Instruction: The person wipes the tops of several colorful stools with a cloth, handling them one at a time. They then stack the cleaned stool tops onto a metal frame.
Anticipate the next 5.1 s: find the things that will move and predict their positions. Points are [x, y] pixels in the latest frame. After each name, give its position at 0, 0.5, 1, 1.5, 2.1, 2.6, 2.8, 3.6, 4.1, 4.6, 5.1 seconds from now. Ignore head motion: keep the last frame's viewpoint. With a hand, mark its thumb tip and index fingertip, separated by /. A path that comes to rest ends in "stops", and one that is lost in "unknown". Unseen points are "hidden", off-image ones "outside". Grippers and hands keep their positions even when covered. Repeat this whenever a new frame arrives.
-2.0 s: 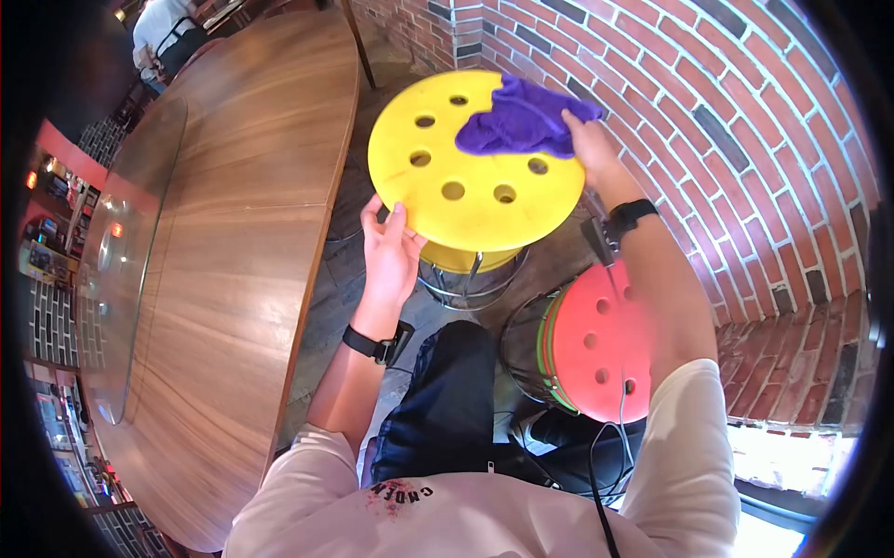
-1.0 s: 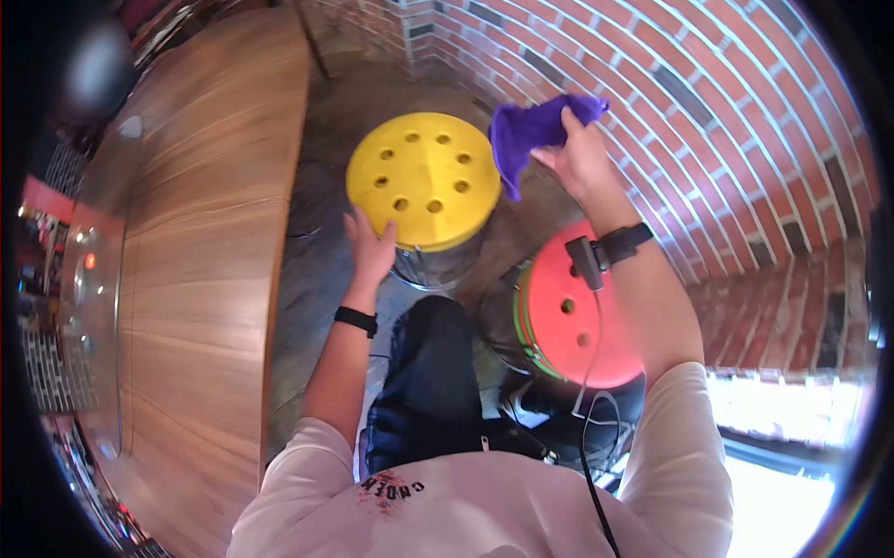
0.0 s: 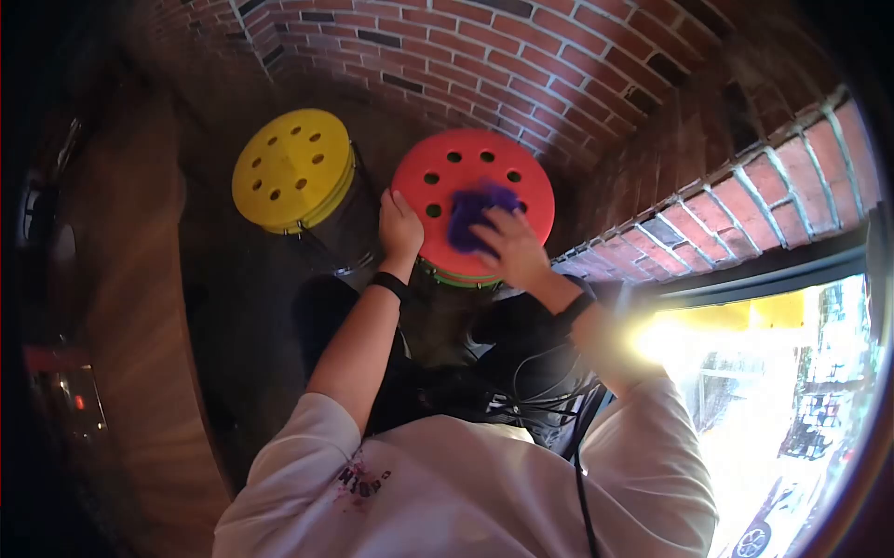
purple cloth: [479, 215] [469, 163] [512, 158] [494, 206] [531, 196] [522, 178] [522, 181] [519, 189] [488, 226] [527, 189] [483, 226]
left hand: [398, 191]/[391, 186] [400, 193]/[394, 188] [397, 192]/[396, 187] [399, 195]/[393, 189] [399, 192]/[393, 185] [388, 200]/[380, 188] [400, 195]/[389, 191] [411, 209]/[404, 199] [398, 195]/[393, 194] stops
right hand: [480, 250]/[478, 221] [466, 198]/[466, 171] [503, 176]/[511, 154] [489, 237]/[492, 209] [511, 224]/[525, 198] [521, 200]/[523, 181] [512, 181]/[516, 165] [518, 211]/[516, 190] [469, 259]/[470, 228] [524, 208]/[536, 187] [468, 262]/[467, 229]

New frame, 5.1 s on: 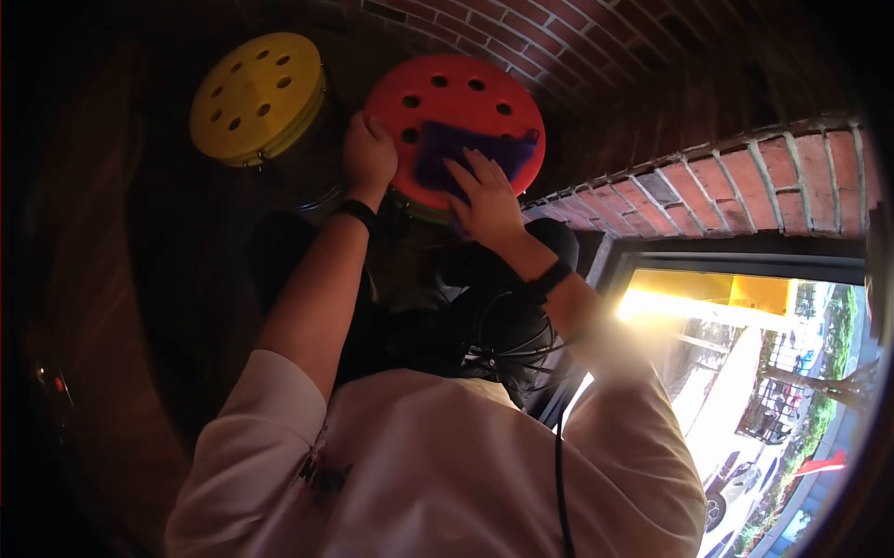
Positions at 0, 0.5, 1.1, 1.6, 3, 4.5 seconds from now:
purple cloth: [468, 156] [490, 89] [410, 69] [519, 101] hidden hidden
right hand: [448, 196]/[449, 159] [492, 110]/[497, 86] [386, 84]/[391, 61] [516, 118]/[528, 100] [511, 150]/[539, 129] [515, 142]/[530, 124]

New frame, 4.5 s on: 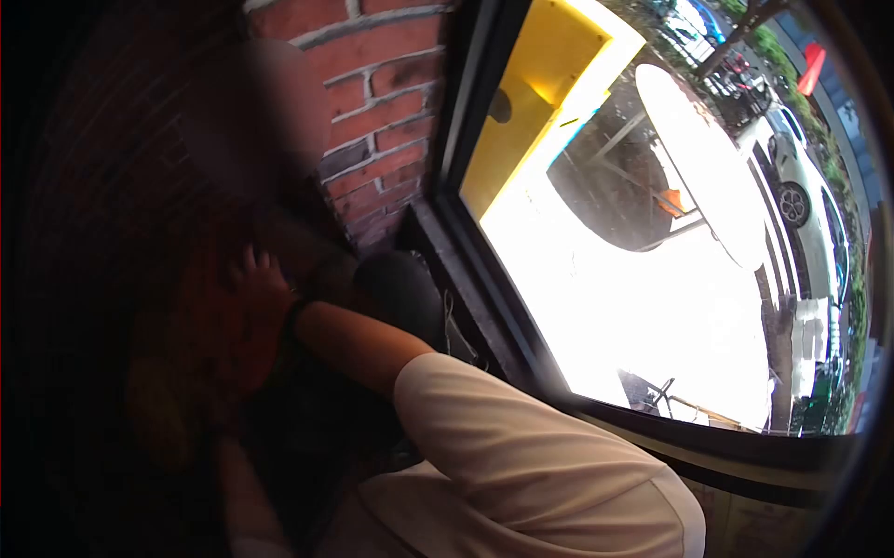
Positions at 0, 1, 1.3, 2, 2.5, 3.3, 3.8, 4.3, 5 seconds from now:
purple cloth: hidden [197, 310] [175, 302] [183, 330] [210, 314] [214, 332] [209, 333] [204, 333] [199, 325]
left hand: [203, 355]/[195, 352] [188, 383]/[197, 373] [173, 387]/[188, 372] [172, 388]/[196, 374] [186, 383]/[198, 374] [214, 393]/[198, 374] [188, 383]/[197, 373] [184, 384]/[195, 375] [70, 435]/[64, 389]
right hand: [241, 287]/[236, 261] [234, 327]/[216, 302] [180, 321]/[168, 299] [197, 360]/[181, 341] [232, 339]/[209, 322] [241, 372]/[218, 355] [189, 345]/[176, 321] [225, 360]/[205, 344] [219, 348]/[198, 327]

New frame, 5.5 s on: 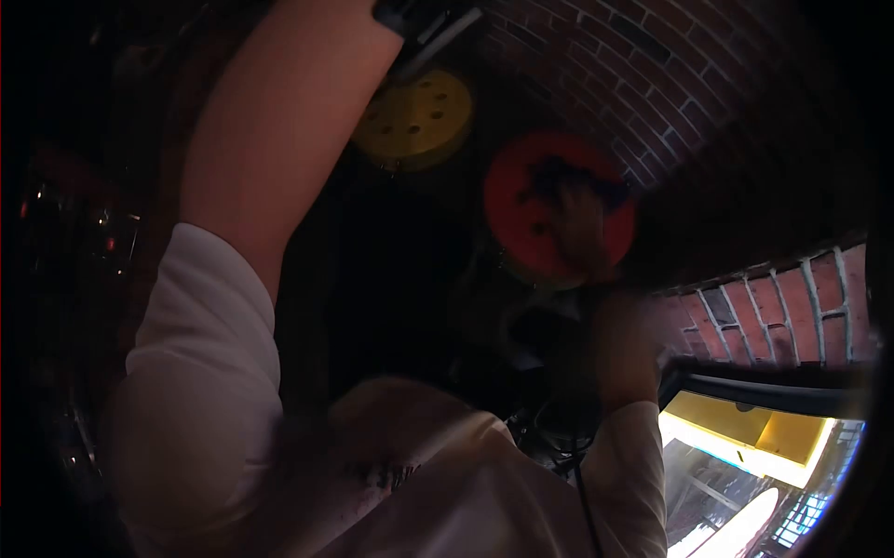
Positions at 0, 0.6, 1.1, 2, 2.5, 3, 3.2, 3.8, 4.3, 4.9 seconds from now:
purple cloth: [570, 184] [583, 166] hidden hidden hidden hidden hidden [618, 189] [626, 197] [620, 210]
left hand: outside [501, 184]/[499, 177] [511, 167]/[499, 159] [516, 156]/[501, 160] [520, 154]/[505, 156] [517, 157]/[497, 159] [518, 156]/[501, 158] [516, 178]/[506, 168] [512, 165]/[501, 165] [513, 159]/[498, 165]
right hand: [549, 212]/[560, 185] [557, 181]/[562, 162] [560, 171]/[575, 149] [584, 227]/[604, 215] [601, 203]/[621, 188] [596, 192]/[611, 182] [603, 216]/[622, 213] [595, 218]/[616, 192] [604, 205]/[629, 195] [600, 224]/[626, 210]

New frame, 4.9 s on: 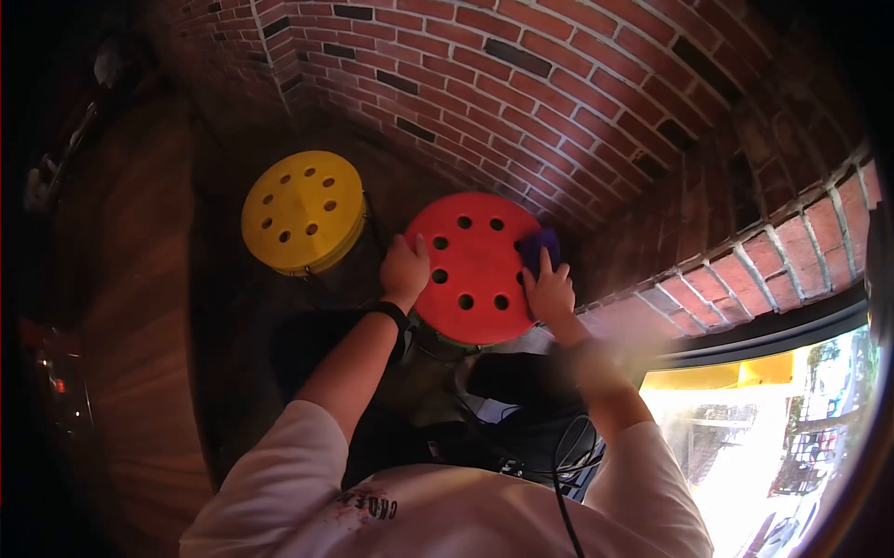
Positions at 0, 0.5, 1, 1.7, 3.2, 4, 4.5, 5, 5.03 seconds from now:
purple cloth: [539, 251] [535, 232] [537, 241] [539, 237] [449, 208] [514, 233] [501, 235] [486, 218] [485, 216]
right hand: [523, 272]/[545, 248] [524, 244]/[540, 225] [522, 262]/[542, 238] [523, 257]/[541, 233] [423, 216]/[429, 195] [507, 258]/[511, 231] [481, 271]/[481, 244] [462, 246]/[466, 217] [462, 243]/[465, 215]

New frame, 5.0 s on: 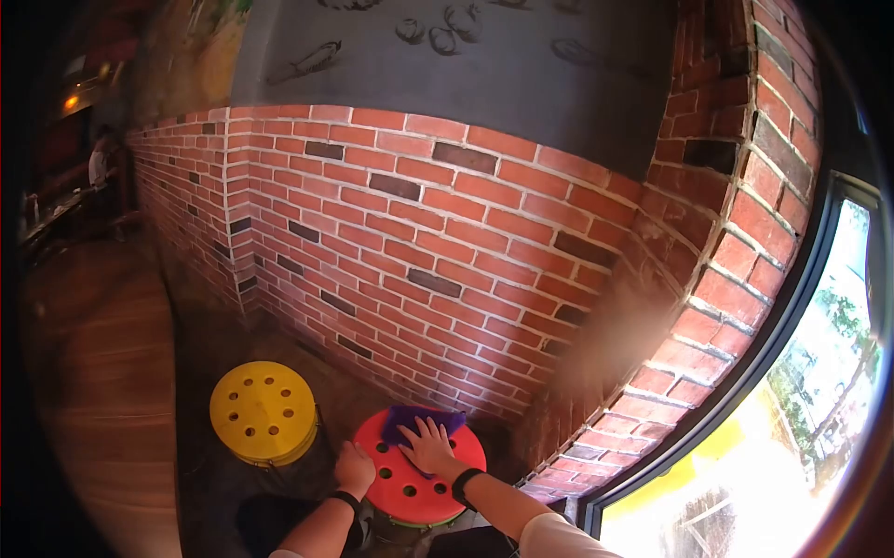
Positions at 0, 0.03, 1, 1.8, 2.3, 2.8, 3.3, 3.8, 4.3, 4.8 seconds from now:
purple cloth: [418, 424] [417, 423] [415, 421] [456, 436] [460, 464] [461, 454] [461, 445] [462, 436] stops
right hand: [401, 447]/[401, 425] [400, 445]/[401, 423] [395, 443]/[397, 420] [447, 457]/[458, 436] [459, 485]/[468, 463] [474, 460]/[485, 443] [454, 444]/[466, 426] [458, 457]/[471, 441] [471, 450]/[486, 450] [455, 444]/[463, 433]

